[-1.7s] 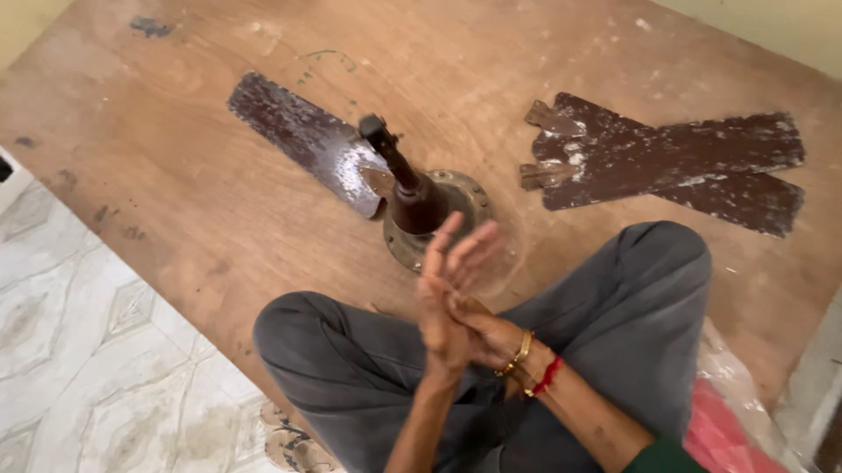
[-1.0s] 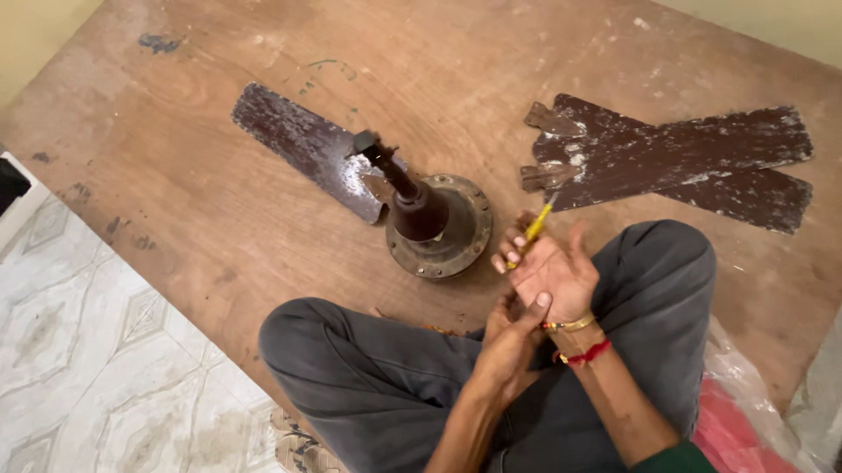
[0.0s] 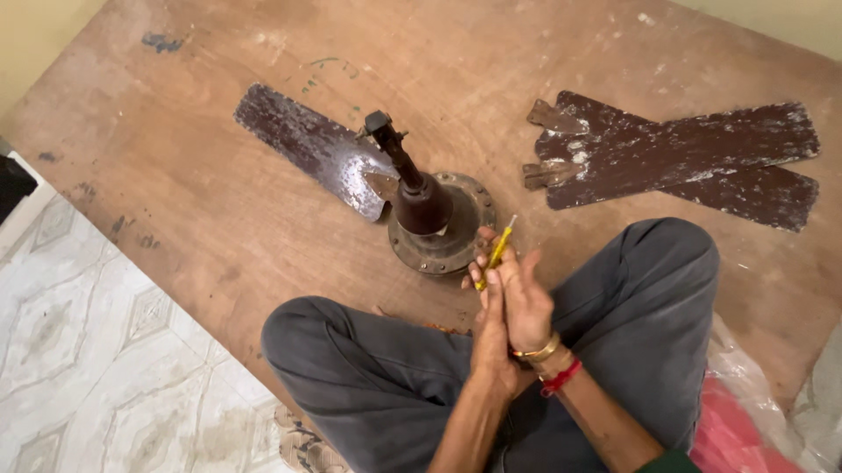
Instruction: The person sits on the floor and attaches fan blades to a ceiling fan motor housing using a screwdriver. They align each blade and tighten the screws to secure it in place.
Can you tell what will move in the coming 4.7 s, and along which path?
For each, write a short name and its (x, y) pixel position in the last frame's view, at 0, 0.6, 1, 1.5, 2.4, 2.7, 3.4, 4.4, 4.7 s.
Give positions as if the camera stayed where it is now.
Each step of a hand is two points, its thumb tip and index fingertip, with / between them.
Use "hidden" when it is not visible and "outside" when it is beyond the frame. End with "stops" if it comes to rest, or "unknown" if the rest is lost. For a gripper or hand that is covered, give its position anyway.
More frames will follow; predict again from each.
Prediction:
yellow screwdriver: (496, 252) (498, 247) (481, 250) (477, 241) (518, 404) (522, 413) (521, 423) (554, 467) (520, 442)
left hand: (485, 278)/(511, 280) (533, 302)/(527, 280) (522, 281)/(443, 256) (477, 257)/(479, 266) (551, 353)/(568, 344) (560, 361)/(570, 367) (545, 343)/(532, 386) (562, 424)/(589, 395) (525, 341)/(530, 393)
right hand: (541, 252)/(479, 230) (584, 216)/(480, 226) (566, 219)/(460, 232) (551, 236)/(450, 242) (548, 337)/(501, 389) (551, 382)/(515, 407) (526, 412)/(534, 434) (530, 436)/(541, 470) (520, 415)/(549, 461)

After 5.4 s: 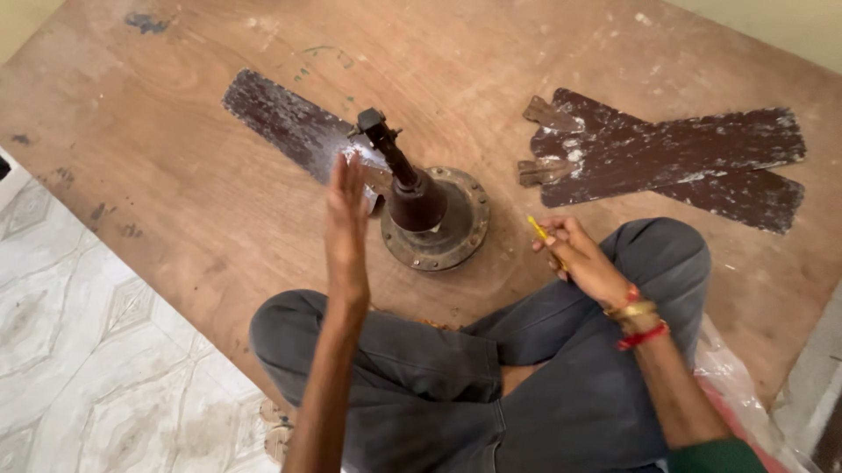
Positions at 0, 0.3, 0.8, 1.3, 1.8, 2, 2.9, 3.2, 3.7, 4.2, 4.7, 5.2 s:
yellow screwdriver: (542, 235) (528, 227) (524, 213) (517, 194) (510, 196) (506, 197) (494, 196) stops
ceiling fan motor with downrod and one blade: (425, 210) (425, 210) (412, 217) (433, 230) (434, 225) (431, 224) (434, 220) (435, 218) (433, 224) stops
left hand: (334, 197)/(337, 154) (299, 37)/(332, 21) (341, 139)/(392, 142) (405, 179)/(433, 188) (399, 172)/(431, 192) (398, 171)/(434, 200) (414, 165)/(448, 182) (399, 167)/(433, 191) (406, 166)/(444, 195) (421, 162)/(455, 188) (418, 163)/(453, 185) (416, 165)/(448, 178)
right hand: (548, 237)/(539, 227) (530, 236)/(526, 219) (528, 220)/(525, 202) (525, 190)/(533, 169) (513, 192)/(518, 170) (507, 193)/(513, 171) (497, 200)/(487, 178) (501, 191)/(501, 165) (496, 199)/(495, 179) stops

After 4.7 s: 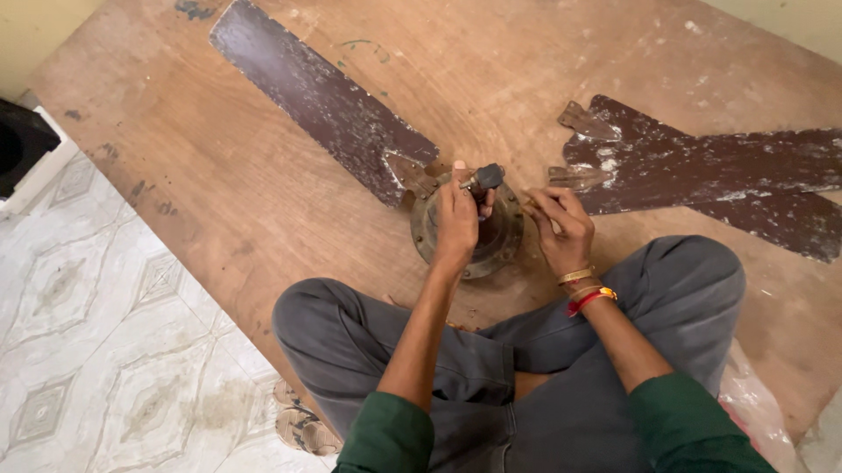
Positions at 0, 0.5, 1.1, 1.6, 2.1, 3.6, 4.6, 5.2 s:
yellow screwdriver: (531, 206) (529, 205) (539, 194) (541, 188) (527, 195) (525, 192) (519, 188) (516, 186)
right hand: (530, 206)/(528, 186) (534, 203)/(531, 185) (550, 190)/(554, 170) (550, 184)/(558, 171) (535, 197)/(533, 180) (534, 187)/(532, 175) (523, 184)/(523, 164) (520, 184)/(519, 158)

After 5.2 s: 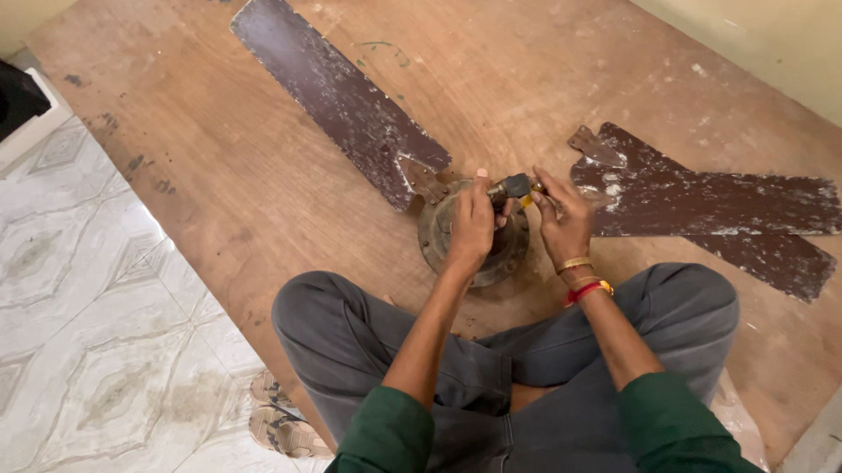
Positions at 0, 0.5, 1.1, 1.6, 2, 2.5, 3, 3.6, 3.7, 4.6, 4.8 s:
yellow screwdriver: (529, 197) (529, 199) (527, 198) (531, 200) (531, 200) (541, 204) (549, 215) (543, 215) (552, 215) (538, 229) (542, 231)
left hand: (482, 171)/(507, 205) (480, 169)/(505, 207) (478, 169)/(506, 204) (475, 170)/(502, 206) (477, 170)/(504, 207) (476, 171)/(500, 207) (464, 172)/(492, 198) (472, 173)/(497, 192) (471, 172)/(498, 196) (481, 173)/(505, 206) (480, 172)/(504, 208)
right hand: (533, 196)/(536, 171) (540, 200)/(536, 179) (530, 201)/(531, 180) (537, 201)/(538, 178) (536, 200)/(533, 180) (554, 206)/(558, 181) (560, 217)/(567, 195) (551, 216)/(555, 191) (566, 212)/(573, 185) (526, 230)/(531, 225) (528, 229)/(534, 220)

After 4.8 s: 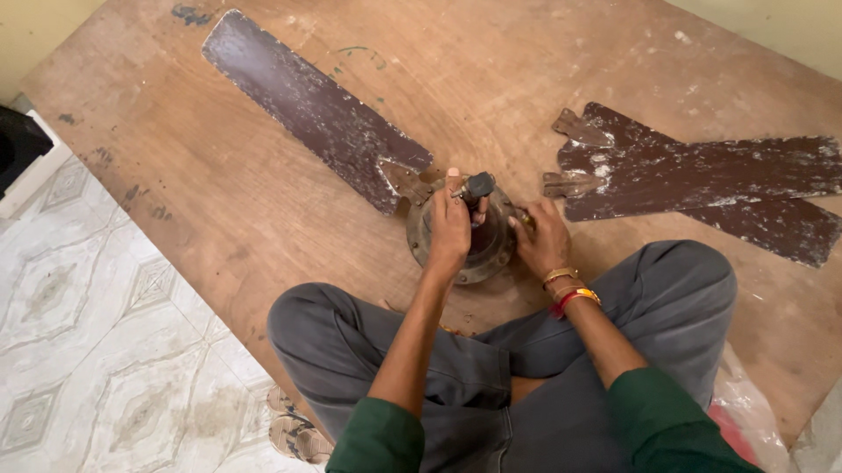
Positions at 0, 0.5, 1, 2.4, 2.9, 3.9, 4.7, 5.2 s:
yellow screwdriver: (528, 219) (529, 221) (527, 221) (526, 222) (523, 225) (522, 224) (540, 237) (521, 208)
right hand: (513, 219)/(518, 209) (510, 220)/(518, 208) (511, 221)/(524, 212) (507, 220)/(522, 213) (512, 226)/(513, 211) (515, 220)/(507, 211) (539, 237)/(536, 222) (501, 205)/(513, 200)

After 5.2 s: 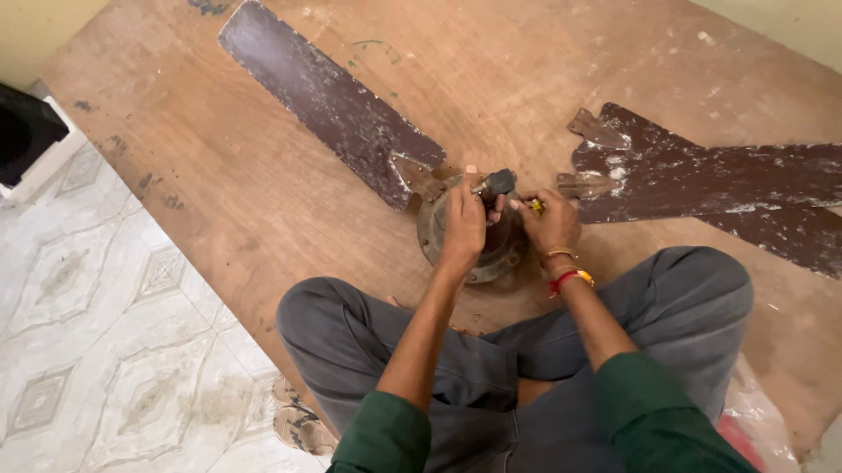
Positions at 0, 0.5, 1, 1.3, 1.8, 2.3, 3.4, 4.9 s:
yellow screwdriver: (535, 206) (535, 205) (531, 201) (529, 201) (530, 202) (525, 200) (517, 201) (562, 207)
right hand: (515, 203)/(528, 198) (515, 200)/(530, 191) (512, 202)/(523, 193) (516, 202)/(521, 196) (515, 202)/(524, 198) (513, 200)/(524, 198) (522, 203)/(520, 194) (542, 203)/(541, 198)

